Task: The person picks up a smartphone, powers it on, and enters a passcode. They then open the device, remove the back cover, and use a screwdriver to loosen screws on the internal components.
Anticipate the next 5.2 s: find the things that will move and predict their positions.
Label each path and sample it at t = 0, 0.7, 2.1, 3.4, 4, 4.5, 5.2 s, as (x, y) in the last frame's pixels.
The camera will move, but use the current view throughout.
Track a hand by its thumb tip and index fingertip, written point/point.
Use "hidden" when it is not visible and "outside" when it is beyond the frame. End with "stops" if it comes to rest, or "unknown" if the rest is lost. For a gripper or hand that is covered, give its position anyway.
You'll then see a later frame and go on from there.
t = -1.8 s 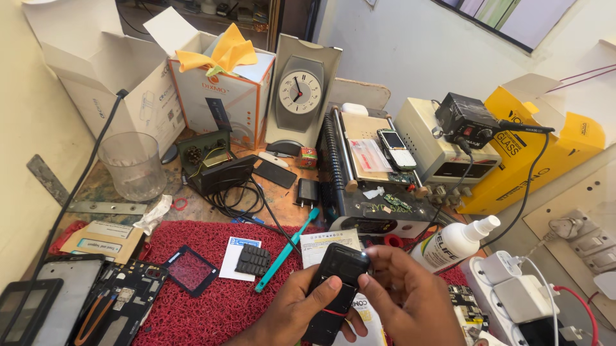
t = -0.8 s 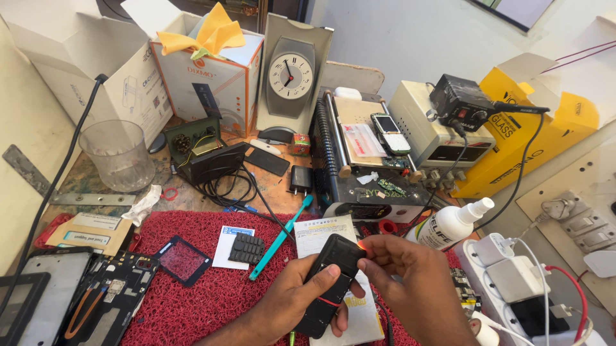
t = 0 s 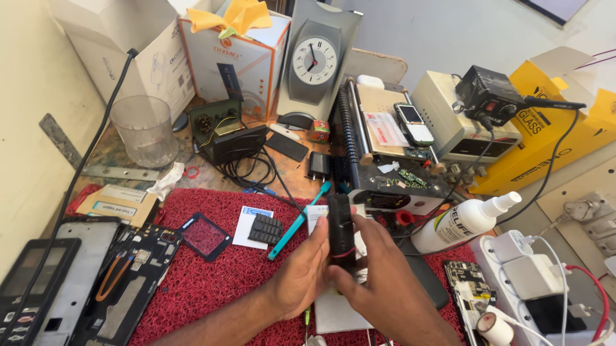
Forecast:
black keypad phone with red rubber band: (342, 240) (353, 254) (364, 267) (375, 256) (379, 256) stops
left hand: (317, 219)/(354, 213) (328, 246)/(349, 227) (343, 263)/(360, 243) (354, 246)/(371, 232) (356, 245)/(373, 232) (360, 245)/(376, 234) (362, 247)/(379, 237)
right hand: (335, 268)/(353, 211) (365, 278)/(352, 222) (363, 276)/(354, 241) (370, 265)/(371, 221) (370, 260)/(373, 222) (377, 267)/(376, 222) (377, 266)/(380, 220)

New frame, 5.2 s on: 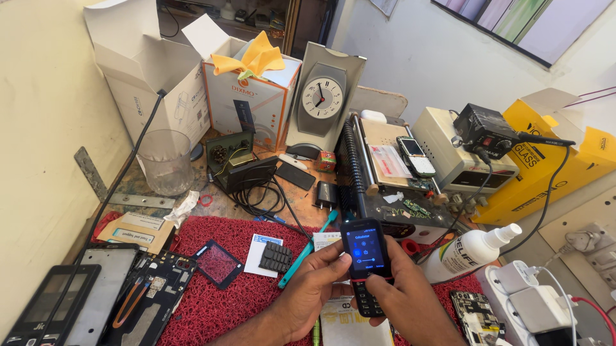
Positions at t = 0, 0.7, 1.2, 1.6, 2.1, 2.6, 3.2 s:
black keypad phone with red rubber band: (369, 268) (369, 267) (366, 269) (357, 260) (349, 258) (348, 272) (352, 288)
left hand: (347, 256)/(367, 246) (347, 254)/(367, 246) (347, 252)/(366, 245) (341, 249)/(356, 233) (329, 252)/(349, 223) (320, 238)/(372, 252) (340, 248)/(379, 267)
right hand: (365, 277)/(369, 229) (367, 281)/(363, 234) (377, 290)/(359, 239) (360, 293)/(359, 228) (361, 290)/(347, 229) (338, 293)/(362, 235) (360, 275)/(375, 241)

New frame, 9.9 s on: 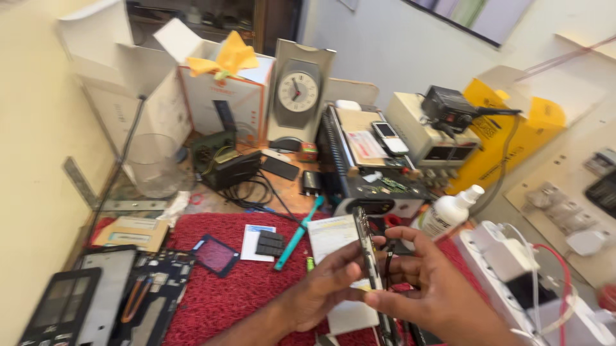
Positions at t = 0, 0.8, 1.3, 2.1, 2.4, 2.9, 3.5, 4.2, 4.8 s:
black smartphone with exposed back: (373, 274) (347, 231) (340, 223) (338, 220) (337, 220) (336, 218) (317, 205) (322, 175) (327, 171)
left hand: (352, 264)/(379, 243) (362, 252)/(365, 217) (362, 244)/(356, 199) (362, 243)/(353, 200) (363, 244)/(353, 202) (361, 239)/(350, 197) (350, 219)/(342, 195) (290, 180)/(315, 168) (311, 188)/(316, 163)
right hand: (374, 303)/(382, 240) (381, 245)/(378, 242) (389, 240)/(388, 242) (386, 241)/(385, 240) (387, 242)/(385, 244) (387, 237)/(385, 240) (381, 251)/(376, 227) (351, 229)/(349, 180) (365, 182)/(337, 186)

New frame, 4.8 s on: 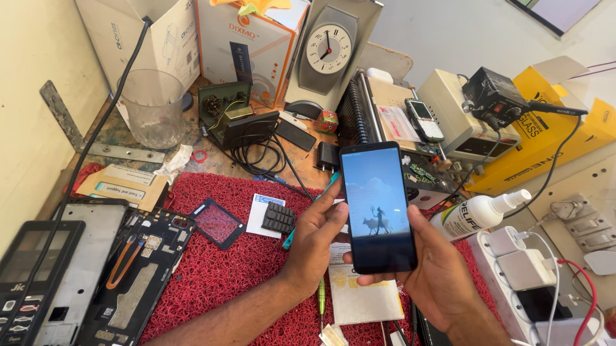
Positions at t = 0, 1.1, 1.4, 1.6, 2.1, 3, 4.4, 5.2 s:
black smartphone with exposed back: (378, 208) (375, 211) (374, 212) (373, 214) (365, 214) (362, 214) (366, 219) (364, 220)
left hand: (344, 208)/(350, 176) (349, 215)/(350, 178) (354, 224)/(350, 178) (353, 226)/(352, 179) (360, 227)/(345, 181) (340, 225)/(340, 184) (346, 230)/(351, 189) (345, 228)/(350, 189)
right hand: (409, 215)/(371, 207) (388, 244)/(370, 210) (403, 229)/(371, 206) (399, 224)/(369, 209) (389, 230)/(361, 212) (390, 237)/(363, 216) (390, 232)/(364, 223) (388, 249)/(361, 223)

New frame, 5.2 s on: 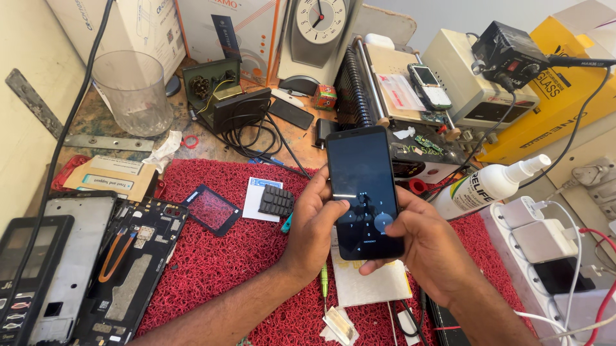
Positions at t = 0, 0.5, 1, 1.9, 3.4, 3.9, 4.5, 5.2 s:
left hand: (344, 203)/(348, 161) (344, 206)/(349, 160) (348, 205)/(345, 163) (348, 222)/(343, 155) (349, 217)/(350, 162) (352, 220)/(350, 160) (353, 216)/(347, 156) (349, 198)/(353, 159)
right hand: (392, 223)/(363, 197) (380, 238)/(360, 194) (391, 227)/(363, 198) (398, 191)/(364, 191) (390, 217)/(367, 199) (395, 189)/(365, 193) (375, 201)/(367, 199) (384, 217)/(365, 196)

